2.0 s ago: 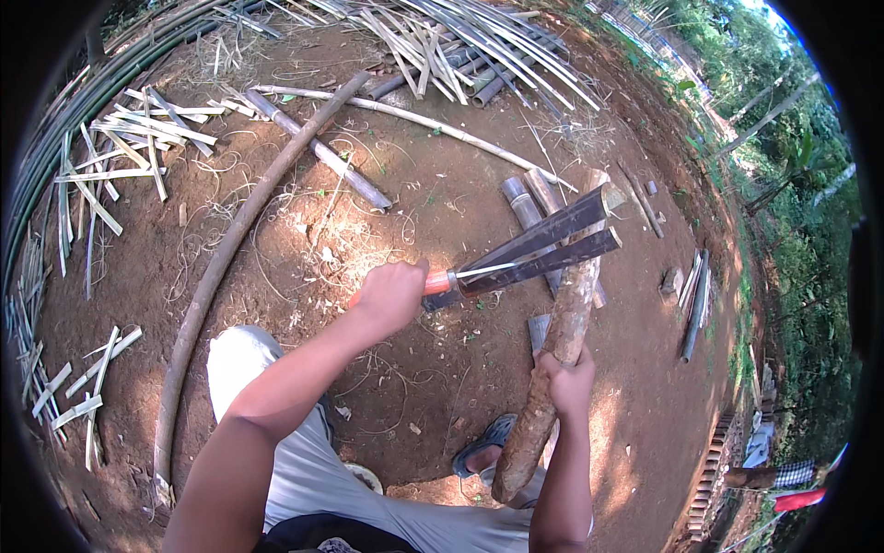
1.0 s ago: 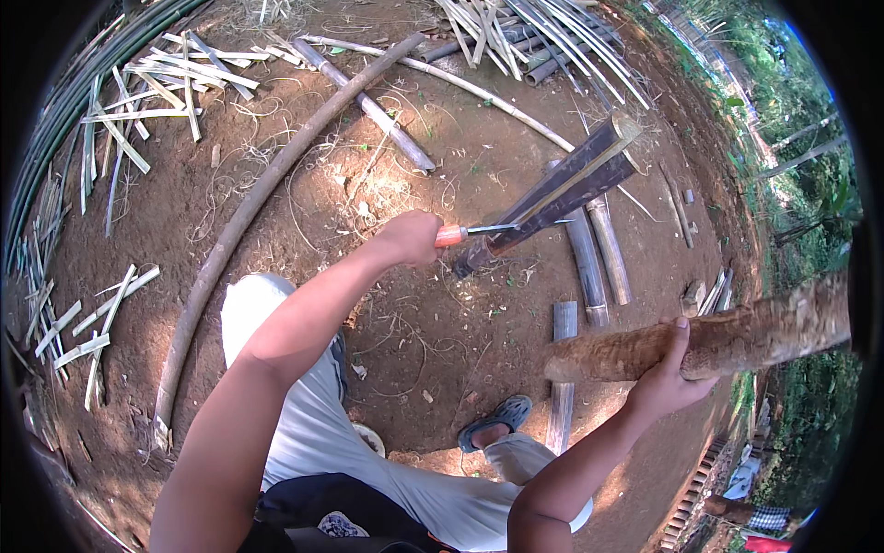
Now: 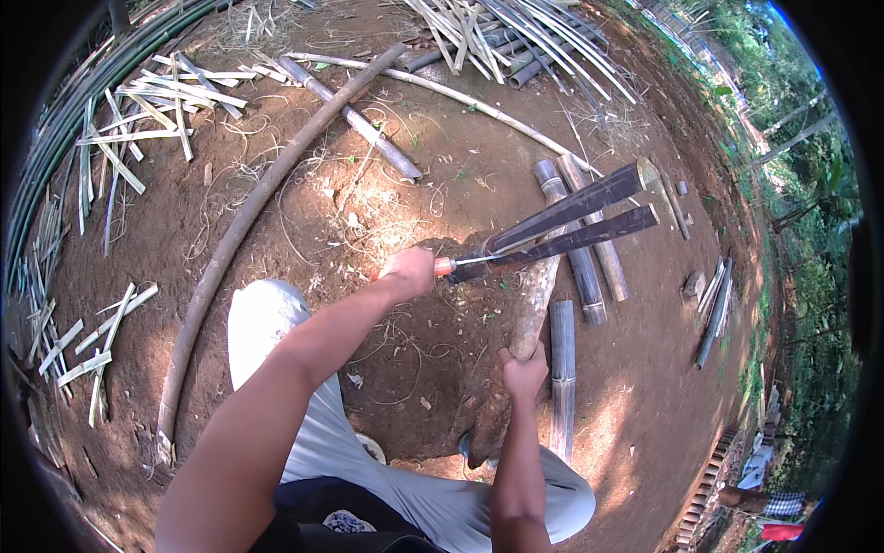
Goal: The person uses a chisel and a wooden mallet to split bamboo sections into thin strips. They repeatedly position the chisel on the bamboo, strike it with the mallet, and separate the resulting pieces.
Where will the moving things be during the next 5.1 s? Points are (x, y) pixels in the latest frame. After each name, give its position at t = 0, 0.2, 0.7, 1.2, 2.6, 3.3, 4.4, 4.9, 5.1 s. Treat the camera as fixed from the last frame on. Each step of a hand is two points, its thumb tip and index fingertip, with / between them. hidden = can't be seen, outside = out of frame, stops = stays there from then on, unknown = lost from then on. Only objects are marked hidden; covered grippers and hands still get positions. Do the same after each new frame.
machete with orange handle: (453, 264) (449, 263) (436, 271) (422, 275) (510, 171) (510, 162) (515, 152) (531, 151) (516, 148)
wooden log mallet: (525, 339) (560, 317) (456, 364) (456, 364) (456, 364) (456, 364) (456, 364) (456, 364) (452, 351)
wide dark split bamboo section: (552, 221) (550, 215) (538, 215) (544, 218) (523, 222) (521, 215) (529, 215) stops
left hand: (423, 278)/(420, 271) (417, 276)/(414, 270) (420, 281)/(413, 279) (400, 280)/(397, 275) (412, 242)/(399, 228) (411, 233)/(396, 219) (411, 219)/(393, 203) (408, 212)/(389, 199) (399, 211)/(380, 199)
right hand: (504, 350)/(531, 339) (505, 349)/(534, 340) (467, 344)/(525, 330) (588, 193)/(603, 195) (553, 199)/(562, 191) (546, 195)/(554, 189) (550, 198)/(560, 189) (446, 371)/(478, 374) (411, 401)/(449, 401)

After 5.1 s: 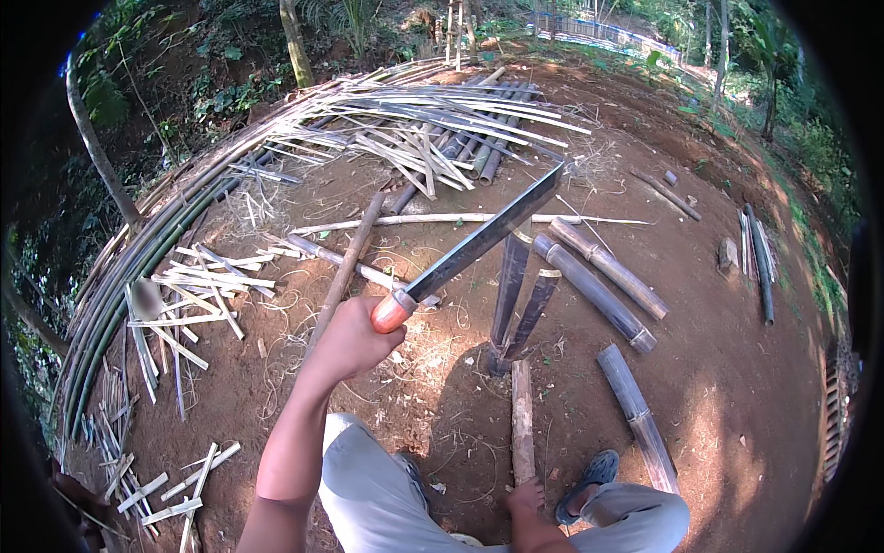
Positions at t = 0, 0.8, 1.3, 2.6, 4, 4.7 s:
machete with orange handle: (463, 254) (473, 256) (466, 263) (481, 322) (465, 352) (465, 345)
wooden log mallet: (524, 435) (785, 224) (625, 253) (584, 358) (570, 352) (566, 360)
wide dark split bamboo section: (508, 293) (508, 293) (508, 293) (523, 297) (534, 300) (522, 283)
left hand: (401, 334)/(386, 330) (403, 332)/(394, 324) (388, 323)/(386, 316) (445, 363)/(439, 358) (432, 375)/(429, 369) (436, 382)/(432, 378)
right hand: (501, 493)/(538, 481) (684, 317)/(715, 303) (654, 356)/(668, 321) (590, 411)/(602, 399) (567, 388)/(585, 368) (558, 390)/(573, 374)

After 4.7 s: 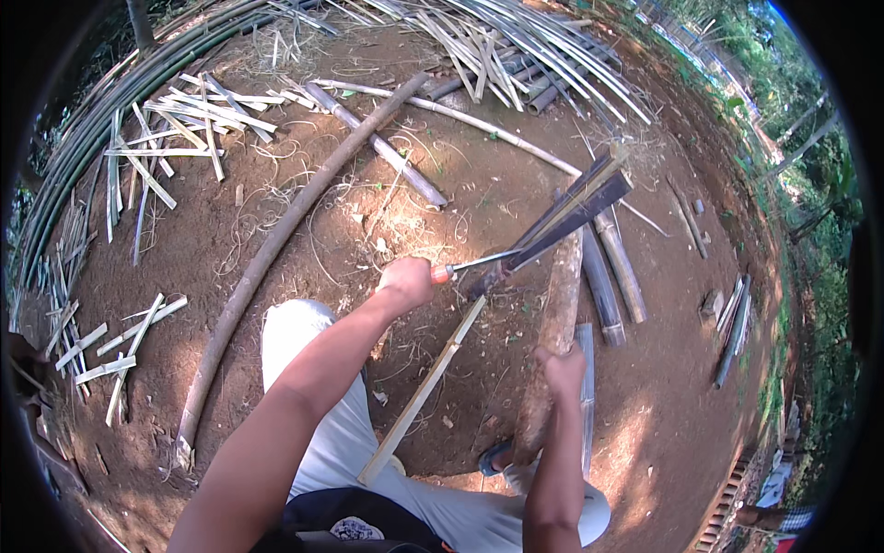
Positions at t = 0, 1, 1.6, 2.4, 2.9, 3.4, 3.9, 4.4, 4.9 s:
machete with orange handle: (463, 265) (453, 284) (433, 302) (471, 231) (464, 221) (417, 157) (349, 135) (407, 162) (499, 175)
wooden log mallet: (557, 325) (637, 293) (508, 363) (494, 353) stops
wide dark split bamboo section: (552, 232) (567, 240) (530, 364) (530, 364) (530, 364) (530, 364) (530, 364) (529, 356) (566, 298)
long pale bamboo strip: (424, 387) (424, 387) (424, 387) (424, 387) (429, 399) (431, 334) (173, 296) stops
narrow dark bamboo strip: hidden hidden (563, 244) (447, 400) (445, 408) (308, 343) (188, 261) stops
left hand: (419, 293)/(415, 287) (417, 303)/(413, 297) (404, 323)/(398, 315) (455, 281)/(445, 278) (466, 268)/(458, 265) (430, 217)/(417, 216) (379, 188)/(367, 188) (415, 224)/(403, 221) (493, 243)/(479, 242)
right hand: (537, 351)/(555, 340) (555, 341)/(581, 334) (482, 381)/(512, 379) (453, 388)/(466, 356) (438, 380)/(432, 373) (403, 277)/(412, 273) (353, 227)/(368, 206) (517, 377)/(542, 355) (547, 332)/(573, 325)

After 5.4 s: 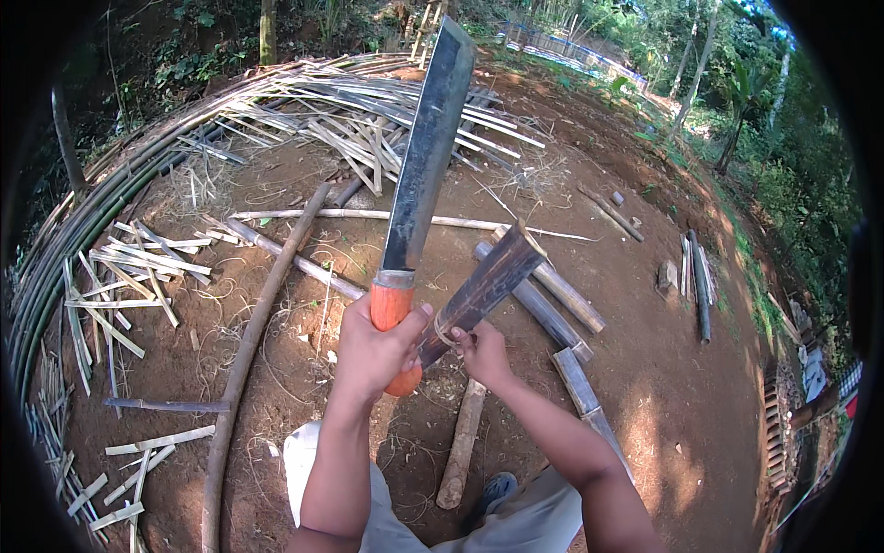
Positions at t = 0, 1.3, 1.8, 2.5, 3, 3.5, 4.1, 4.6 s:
machete with orange handle: (417, 200) (427, 232) (420, 234) (423, 239) (418, 242) (399, 250) (423, 254) (423, 263)
wooden log mallet: (464, 435) (464, 435) (464, 435) (464, 435) (464, 435) (463, 417) (495, 327) (759, 245)
wide dark split bamboo section: (477, 297) (428, 307) (423, 308) (430, 306) (427, 307) (405, 299) stops
left hand: (427, 309)/(411, 314) (409, 326)/(385, 329) (402, 328)/(379, 331) (403, 329)/(380, 332) (398, 332)/(380, 328) (377, 348)/(360, 344) (390, 347)/(374, 345) (389, 357)/(374, 343)
right hand: (455, 330)/(459, 325) (421, 325)/(422, 318) (418, 324)/(421, 320) (418, 323)/(424, 321) (421, 327)/(426, 309) (444, 457)/(473, 454) (466, 399)/(477, 397) (684, 263)/(725, 236)

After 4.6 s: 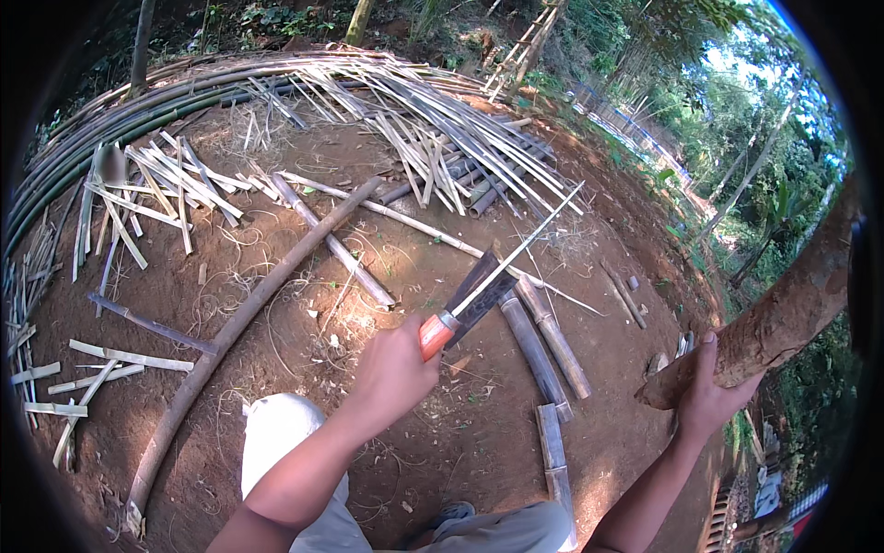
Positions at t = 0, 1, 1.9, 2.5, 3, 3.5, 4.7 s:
machete with orange handle: (490, 279) (479, 289) (512, 350) (506, 337) (488, 313) (456, 334) (413, 345)
wooden log mallet: (760, 332) (758, 306) (618, 290) (605, 281) (725, 347) (563, 343) (662, 373)
wide dark split bamboo section: (472, 297) (472, 297) (449, 332) (455, 333) (469, 306) (477, 314) (448, 308)
left hand: (430, 353)/(420, 336) (427, 357)/(415, 334) (481, 397)/(459, 378) (457, 393)/(432, 374) (437, 372)/(413, 359) (406, 384)/(392, 368) (388, 381)/(374, 364)
right hand: (699, 339)/(734, 327) (670, 374)/(701, 355) (580, 418)/(609, 385) (551, 321)/(576, 318) (679, 357)/(693, 351) (552, 442)/(568, 402) (624, 359)/(648, 345)

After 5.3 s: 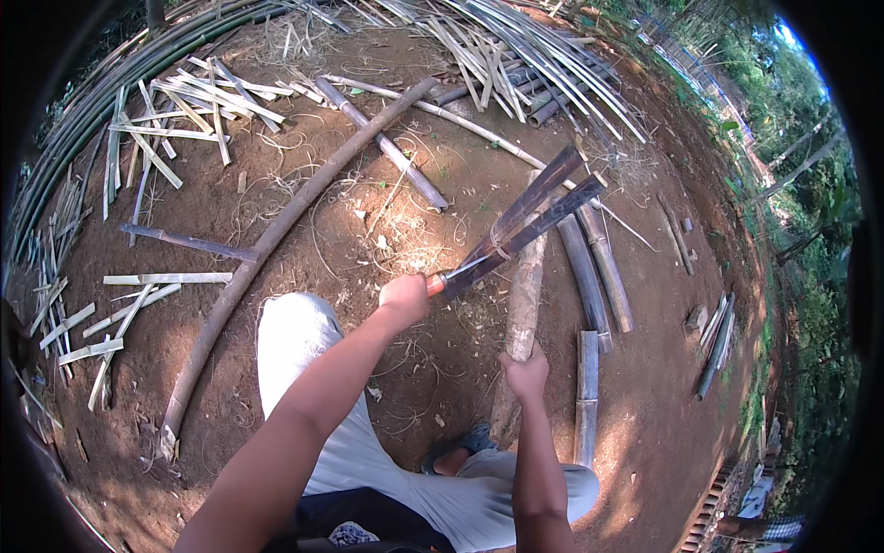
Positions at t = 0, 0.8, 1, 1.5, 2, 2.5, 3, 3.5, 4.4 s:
machete with orange handle: (449, 275) (359, 312) hidden hidden hidden (366, 308) (413, 249) (421, 92) (514, 173)
wooden log mallet: (522, 318) (449, 352) stops
wide dark split bamboo section: (514, 221) (426, 267) (363, 310) (373, 296) (363, 312) (413, 272) (499, 205) (510, 209) (511, 193)
thin bamboo strip with pale inside: hidden (402, 396) (402, 396) (467, 392) (99, 253) (118, 308) stops
left hand: (418, 299)/(415, 291) (406, 305)/(399, 303) (409, 295)/(407, 296) (366, 283)/(368, 276) (379, 362)/(376, 360) (406, 310)/(398, 306) (381, 270)/(375, 261) (392, 201)/(379, 193) (461, 248)/(445, 237)
right hand: (504, 352)/(523, 335) (433, 357)/(494, 326) (414, 373)/(446, 334) (466, 381)/(457, 380) (216, 253)/(205, 183) (378, 276)/(351, 240) (546, 190)/(560, 169) (554, 169)/(572, 164) (528, 172)/(547, 163)

